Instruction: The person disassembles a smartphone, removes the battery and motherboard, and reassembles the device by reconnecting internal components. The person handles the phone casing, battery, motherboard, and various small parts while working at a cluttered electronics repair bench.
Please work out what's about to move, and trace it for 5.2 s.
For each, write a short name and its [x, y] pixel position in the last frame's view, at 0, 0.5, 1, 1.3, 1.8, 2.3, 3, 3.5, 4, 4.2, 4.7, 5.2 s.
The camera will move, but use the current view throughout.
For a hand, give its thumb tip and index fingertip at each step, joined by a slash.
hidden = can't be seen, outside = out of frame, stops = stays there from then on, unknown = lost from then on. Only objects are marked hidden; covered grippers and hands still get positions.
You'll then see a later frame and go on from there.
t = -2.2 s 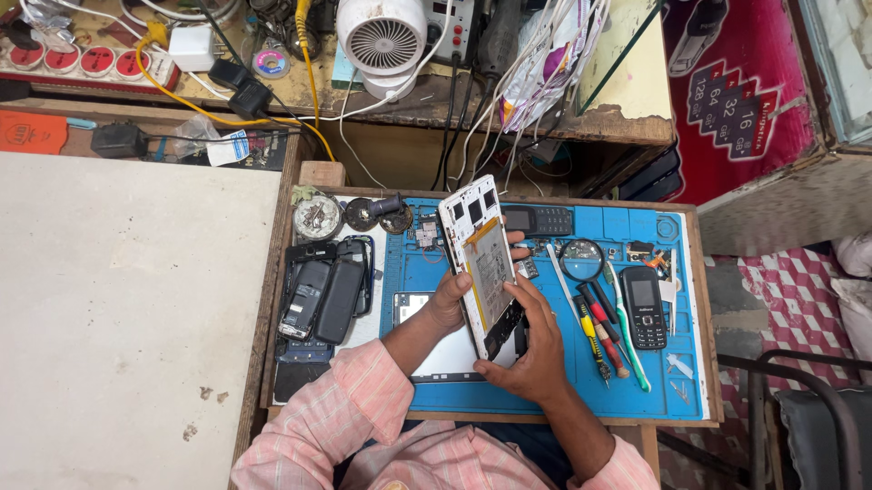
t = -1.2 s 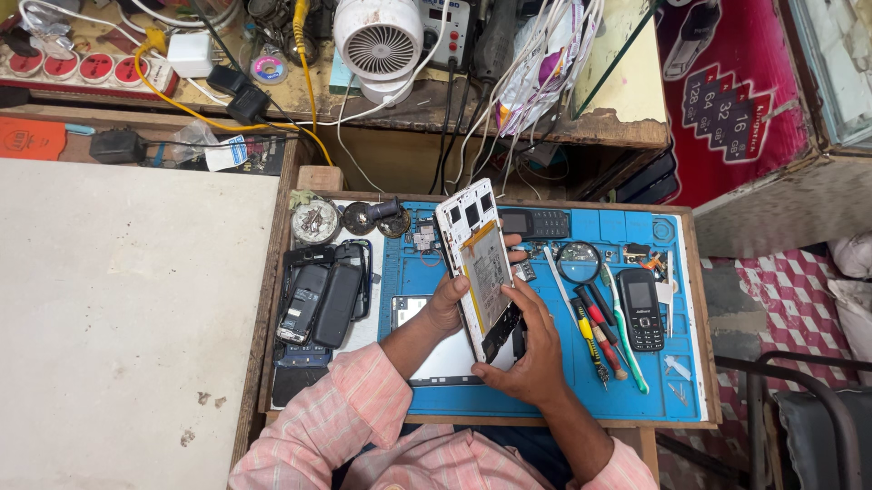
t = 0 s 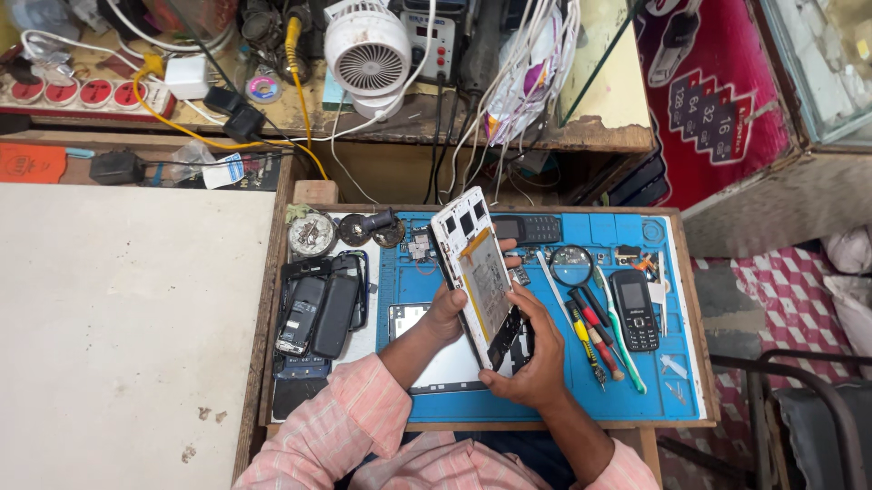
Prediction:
white opened tablet with battery: [477, 276] [479, 275] [481, 272] [481, 272] [482, 274] [483, 273] [485, 272] [483, 272] [484, 273] [484, 272] [484, 270] [495, 276]
left hand: [459, 297]/[492, 231] [462, 304]/[483, 242] [471, 297]/[488, 251] [470, 297]/[492, 254] [471, 293]/[489, 253] [474, 292]/[484, 246] [473, 290]/[486, 246] [469, 292]/[487, 246] [471, 292]/[484, 246] [469, 296]/[487, 248] [471, 295]/[481, 245] [485, 319]/[498, 255]

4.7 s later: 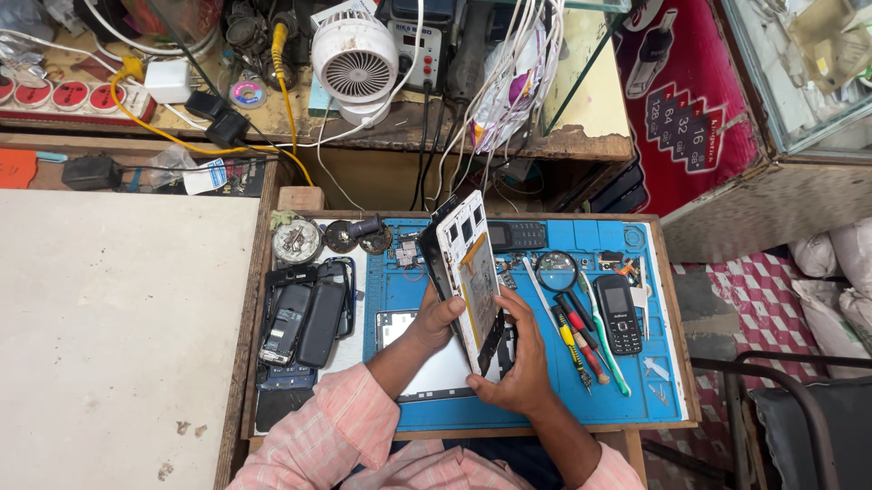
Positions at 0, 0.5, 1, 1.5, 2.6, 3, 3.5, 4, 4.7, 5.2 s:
white opened tablet with battery: [471, 279] [482, 284] [486, 286] [489, 283] [498, 282] [505, 279] [508, 279] [505, 274] [465, 276] [468, 274]
blue motherboard: hidden hidden hidden hidden hidden hidden hidden hidden [694, 131] [647, 181]
left hand: [458, 303]/[468, 254] [473, 327]/[485, 264] [469, 326]/[486, 266] [477, 327]/[486, 260] [495, 343]/[489, 253] [501, 342]/[473, 227] [507, 334]/[478, 222] [504, 331]/[478, 224] [431, 268]/[481, 239] [433, 269]/[482, 236]
right hand: [465, 375]/[501, 296] [467, 375]/[511, 292] [471, 376]/[517, 293] [478, 375]/[516, 291] [500, 373]/[519, 292] [499, 375]/[521, 290] [500, 374]/[521, 288] [496, 372]/[517, 286] [689, 203]/[672, 178] [631, 212]/[640, 212]

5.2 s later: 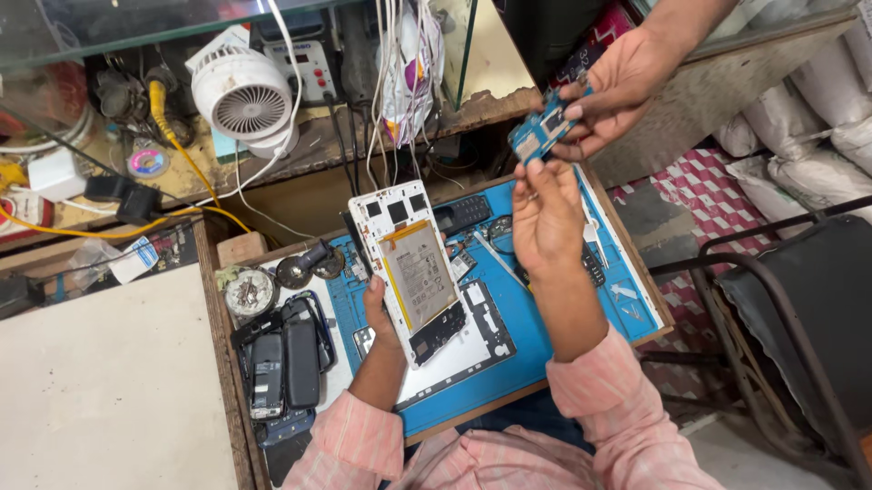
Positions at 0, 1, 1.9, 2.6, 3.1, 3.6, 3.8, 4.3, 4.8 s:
white opened tablet with battery: [410, 272] [408, 274] [349, 329] [321, 358] [328, 348] stops
blue motherboard: [542, 129] [521, 210] [517, 213] [507, 246] [485, 251] [503, 243] [472, 271] [399, 284] [381, 280]
left hand: [373, 279]/[415, 230] [363, 275]/[417, 225] [329, 327]/[338, 302] [320, 347]/[303, 312] [353, 368]/[278, 304] [362, 360]/[305, 295] [428, 365]/[408, 319] [401, 324]/[400, 315] [377, 313]/[381, 307]
right hand: [539, 163]/[548, 159] [519, 244]/[530, 219] [559, 211]/[553, 202] [543, 222]/[545, 209] [524, 257]/[517, 236] [525, 268]/[523, 246] [499, 302]/[504, 272] [509, 307]/[516, 297] [645, 272]/[655, 273]

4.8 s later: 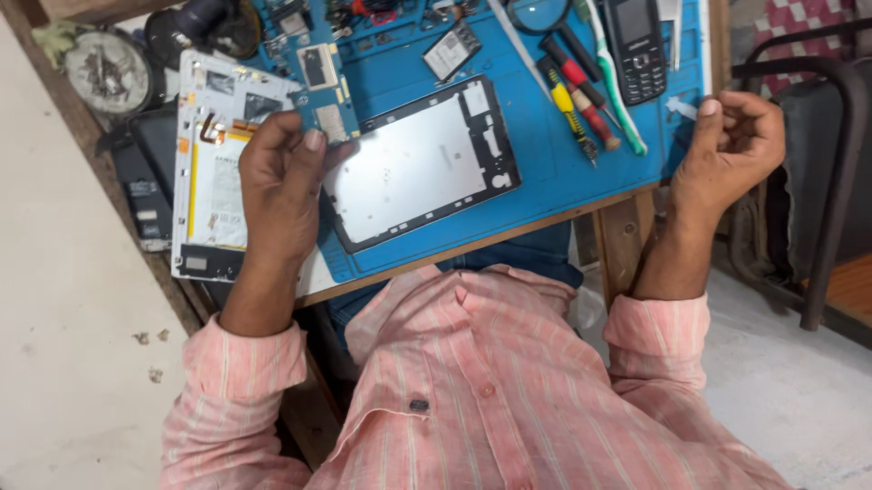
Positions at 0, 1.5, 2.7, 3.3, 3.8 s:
white opened tablet with battery: [238, 174] [238, 174] [131, 199] [213, 163] [214, 162]
blue motherboard: [320, 75] [479, 173] [540, 79] [434, 157] [458, 192]
black phone back cover: [159, 150] [159, 150] hidden [61, 151] [66, 136]
left hand: [318, 134]/[324, 122] [409, 211]/[408, 173] [168, 194]/[26, 146] [246, 172]/[140, 98] [264, 167]/[163, 88]
right hand: [713, 99]/[723, 103] [521, 139]/[520, 122] [589, 81]/[582, 77] [483, 150]/[488, 128] [509, 149]/[517, 132]

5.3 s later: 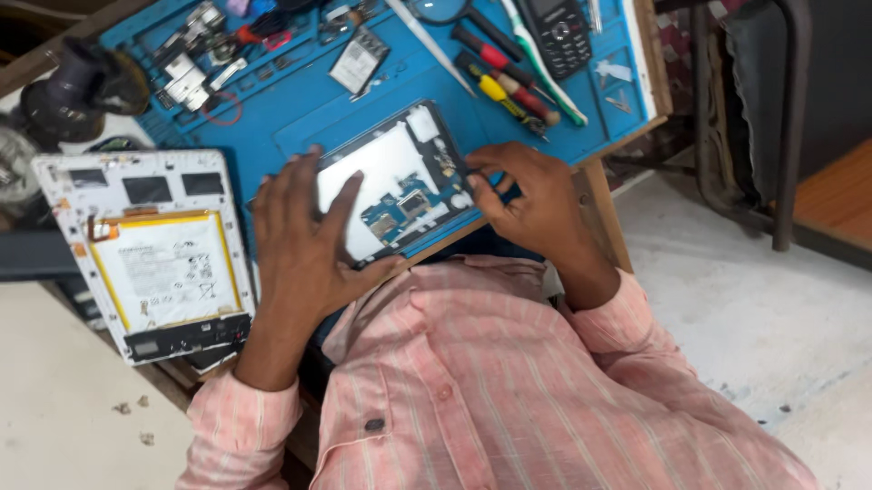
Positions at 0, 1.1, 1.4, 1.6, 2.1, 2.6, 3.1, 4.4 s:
blue motherboard: [406, 208] [406, 208] [406, 208] [406, 208] [384, 212] [342, 176] [318, 167] [323, 177]
black tablet frame with silver panel: [379, 191] [372, 184] [353, 187] [338, 193] [339, 219] stops
small metal shield cover: hidden hidden hidden hidden [487, 115] [419, 126] [353, 170] [301, 189]
left hand: [399, 261]/[355, 171] [396, 254]/[343, 172] [378, 238]/[343, 185] [379, 241]/[348, 190] [366, 239]/[355, 209] [312, 219]/[300, 189] [292, 214]/[269, 179] [297, 209]/[288, 195]

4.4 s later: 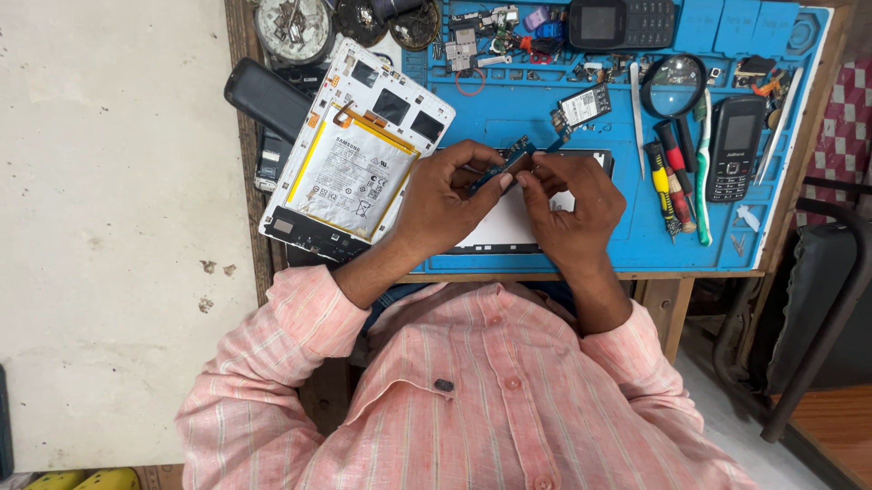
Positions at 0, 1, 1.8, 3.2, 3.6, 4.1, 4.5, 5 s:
left hand: [507, 179]/[502, 164] [506, 176]/[503, 164] [514, 187]/[506, 179] [502, 167]/[501, 173] [504, 168]/[501, 177] [505, 170]/[500, 177] [505, 170]/[502, 173] [517, 196]/[517, 160]
right hand: [524, 173]/[542, 156] [533, 159]/[545, 148] [535, 176]/[540, 159] [518, 192]/[536, 178] [518, 183]/[532, 180] [509, 186]/[516, 187] [513, 187]/[524, 183] [527, 179]/[543, 157]

